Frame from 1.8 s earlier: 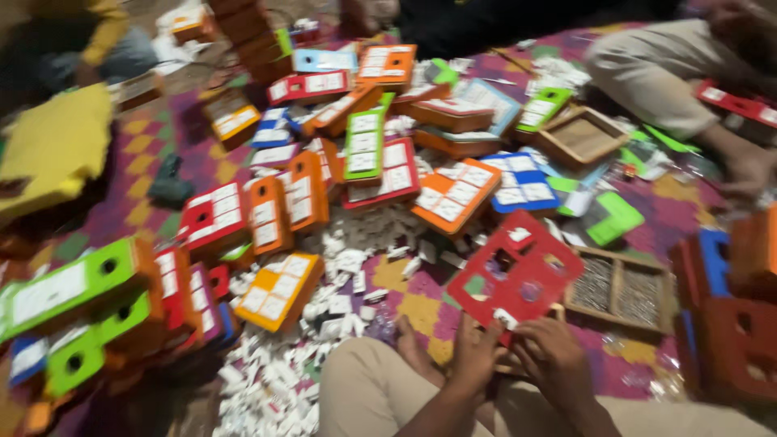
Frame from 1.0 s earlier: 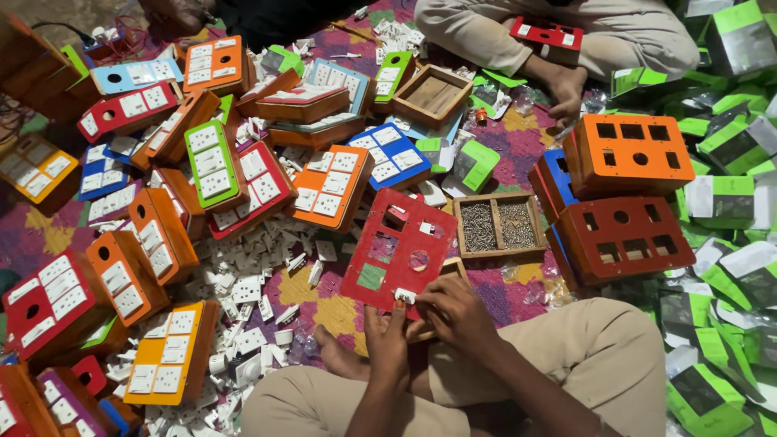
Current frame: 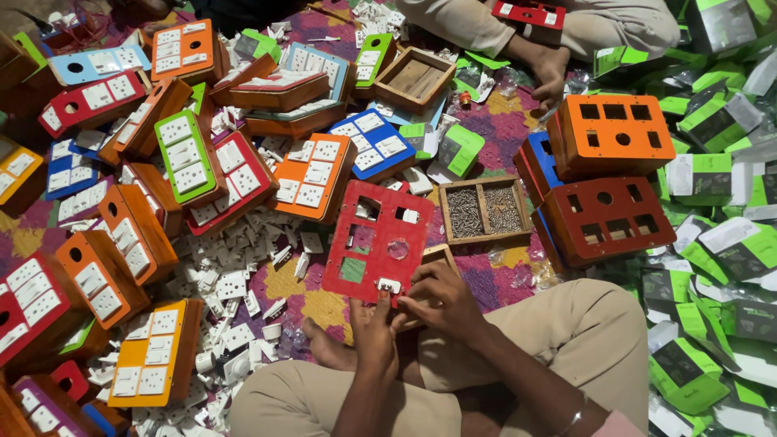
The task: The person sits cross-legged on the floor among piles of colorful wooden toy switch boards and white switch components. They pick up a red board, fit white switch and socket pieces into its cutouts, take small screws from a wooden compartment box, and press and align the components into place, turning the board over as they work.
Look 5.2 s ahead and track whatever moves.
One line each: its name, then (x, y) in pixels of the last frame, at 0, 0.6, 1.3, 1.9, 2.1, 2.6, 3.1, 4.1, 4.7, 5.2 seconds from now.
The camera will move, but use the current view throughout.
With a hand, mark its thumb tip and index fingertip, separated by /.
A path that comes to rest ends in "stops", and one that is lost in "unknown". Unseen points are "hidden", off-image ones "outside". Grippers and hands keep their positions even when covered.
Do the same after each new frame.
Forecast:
red faceplate with cutouts: (379, 243) (373, 232) (386, 237) (392, 241) (395, 241) stops
left hand: (384, 293)/(372, 280) (380, 294)/(363, 278) (385, 297)/(369, 278) (392, 300)/(384, 290) (394, 300)/(387, 294) (394, 299)/(387, 294) (396, 300)/(390, 296) stops
right hand: (404, 304)/(408, 289) (404, 310)/(408, 287) (408, 302)/(410, 287) (416, 300)/(417, 288) stops

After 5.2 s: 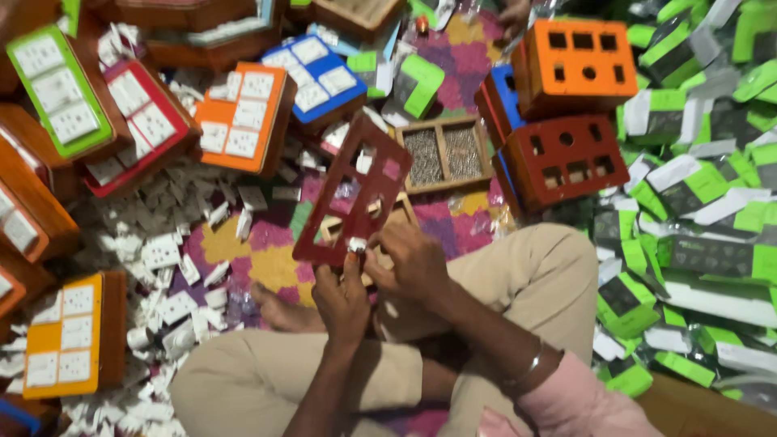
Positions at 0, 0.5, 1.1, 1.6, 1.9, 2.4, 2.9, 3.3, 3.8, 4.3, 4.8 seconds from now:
red faceplate with cutouts: (353, 192) (331, 181) (327, 183) (341, 186) (355, 189) (353, 192) (352, 192) (353, 194) (353, 193) (322, 189) (314, 188)
white rectangular switch: (357, 245) (347, 242) (341, 242) (350, 245) (359, 248) (357, 248) (355, 251) (355, 251) (355, 252) (334, 247) (329, 242)
left hand: (351, 257)/(346, 259) (343, 250)/(326, 236) (336, 250)/(320, 234) (347, 257)/(342, 256) (355, 259)/(346, 247) (354, 258)/(343, 246) (351, 261)/(344, 250) (351, 260)/(343, 249) (351, 262)/(342, 251) (332, 258)/(317, 245) (323, 249)/(310, 234)
right hand: (371, 253)/(377, 246) (368, 253)/(368, 240) (364, 261)/(363, 240) (367, 256)/(369, 243) (371, 254)/(375, 243) (370, 253)/(373, 245) (369, 254)/(376, 249) (368, 254)/(376, 248) (371, 258)/(374, 247) (405, 214)/(410, 211) (460, 145)/(459, 139)

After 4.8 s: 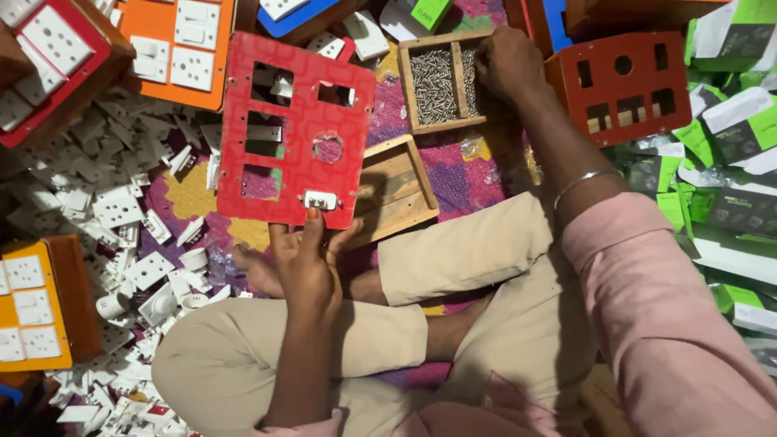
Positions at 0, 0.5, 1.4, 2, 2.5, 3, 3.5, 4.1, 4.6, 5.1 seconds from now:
red faceplate with cutouts: (296, 131) (325, 128) (402, 221) (406, 262) (407, 257) (402, 251) stops
white rectangular switch: (319, 200) (340, 203) (350, 231) (365, 248) (368, 244) stops
left hand: (313, 211)/(296, 190) (327, 213)/(316, 191) (339, 211)/(352, 215) (357, 218)/(362, 246) (359, 216)/(368, 240) stops
right hand: (476, 64)/(476, 56) (469, 73)/(479, 61) (446, 178)/(440, 168) (389, 253)/(379, 240) (398, 242)/(380, 229) (388, 241)/(384, 226) stops

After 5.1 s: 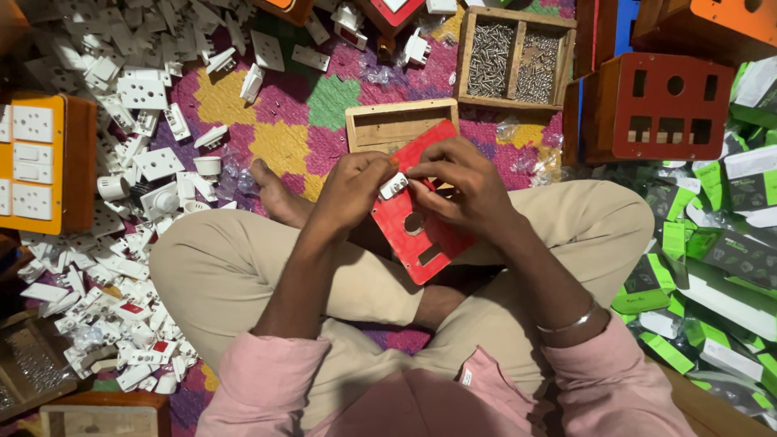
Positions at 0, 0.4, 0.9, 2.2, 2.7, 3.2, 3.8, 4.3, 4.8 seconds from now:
red faceplate with cutouts: (424, 203) (425, 203) (425, 202) (428, 200) (431, 206) (429, 206) (423, 203) (419, 149) (414, 108)
white rectangular switch: (393, 186) (394, 186) (393, 185) (395, 186) (392, 190) (392, 188) (377, 176) (404, 100) (427, 181)
left hand: (388, 162)/(392, 185) (389, 162)/(389, 188) (389, 162)/(392, 185) (384, 163)/(392, 182) (382, 164)/(386, 185) (382, 164)/(390, 184) (357, 157)/(366, 161) (386, 162)/(390, 137) (355, 150)/(334, 99)
right hand: (415, 188)/(414, 171) (418, 185)/(419, 173) (418, 188)/(421, 173) (418, 191)/(425, 179) (413, 194)/(418, 178) (411, 195)/(410, 177) (459, 147)/(453, 115) (496, 111)/(486, 94) (499, 129)/(495, 87)

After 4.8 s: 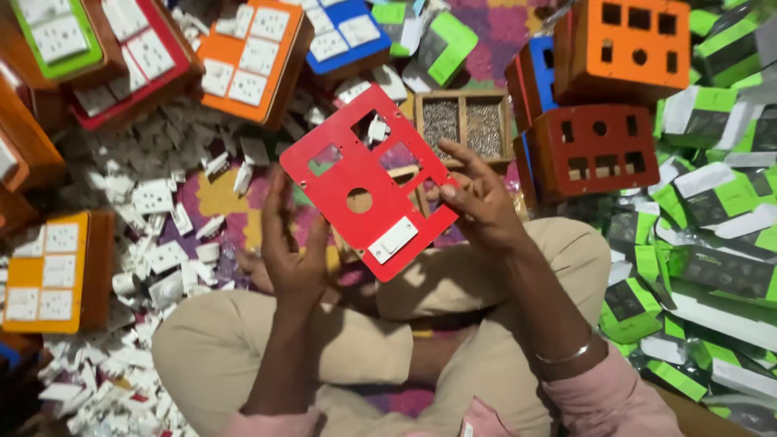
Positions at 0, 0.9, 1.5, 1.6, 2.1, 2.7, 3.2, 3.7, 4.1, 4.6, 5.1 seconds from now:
red faceplate with cutouts: (370, 182) (391, 179) (88, 180) (5, 217) (26, 206) (359, 190) (360, 186) (385, 200) (409, 230) (387, 268) (383, 267)
white rectangular switch: (392, 240) (341, 162) (13, 210) outside outside (302, 191) (300, 197) (330, 205) (359, 256) (355, 305) (353, 308)
white rectangular switch: hidden (231, 180) (231, 171) (231, 170) (231, 163) (466, 195) (475, 185) (468, 181) (456, 189) (383, 232) (370, 233)
left hand: (324, 223)/(300, 185) (326, 214)/(327, 183) (84, 245)/(118, 201) (23, 279)/(57, 228) (14, 282)/(55, 229) (335, 246)/(349, 227) (338, 250)/(350, 227) (357, 258)/(377, 239) (350, 275)/(360, 226) (378, 239)/(376, 219) (371, 236)/(371, 224)
right hand: (448, 188)/(440, 154) (459, 174)/(445, 161) (280, 189)/(284, 182) (254, 174)/(249, 165) (266, 174)/(266, 152) (456, 202)/(479, 181) (471, 203)/(488, 175) (466, 202)/(473, 176) (450, 207)/(463, 187) (399, 246)/(407, 220) (389, 248)/(400, 225)

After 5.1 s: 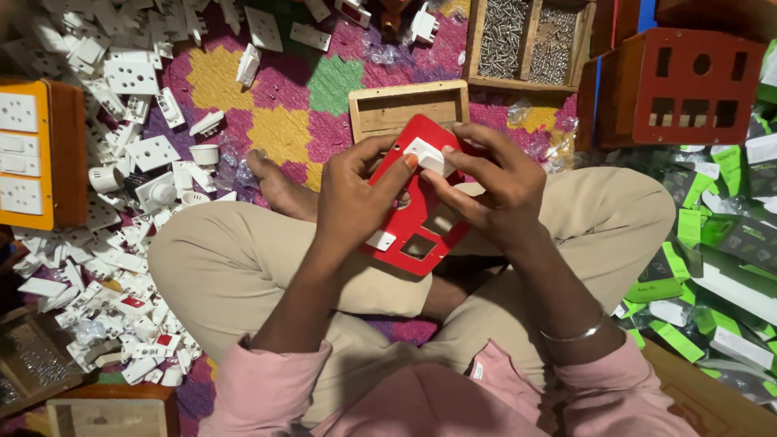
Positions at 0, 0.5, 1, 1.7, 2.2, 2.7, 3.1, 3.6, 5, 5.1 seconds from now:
red faceplate with cutouts: (420, 197) (418, 196) (408, 197) (404, 209) (401, 207) (411, 196) (408, 188) (406, 184) (415, 193) (415, 193)
white rectangular switch: (380, 239) (377, 242) (372, 238) (361, 238) (360, 234) (366, 234) (370, 232) stops
white rectangular switch: (427, 157) (423, 158) (416, 154) (406, 168) (403, 163) (408, 152) (413, 150) (411, 149) (419, 156) (418, 155)
left hand: (412, 158)/(410, 143) (408, 156)/(406, 143) (402, 154)/(399, 145) (389, 163)/(390, 153) (386, 158)/(387, 150) (389, 150)/(389, 141) (395, 147)/(393, 137) (395, 147)/(392, 136) (404, 152)/(402, 144) (404, 151)/(403, 145)
right hand: (430, 175)/(451, 150) (426, 172)/(442, 149) (416, 172)/(433, 149) (509, 36)/(513, 30) (497, 19)/(505, 22) (497, 94)/(498, 89) (453, 166)/(446, 152) (445, 169)/(435, 158) (497, 36)/(503, 31) (498, 38)/(502, 31)

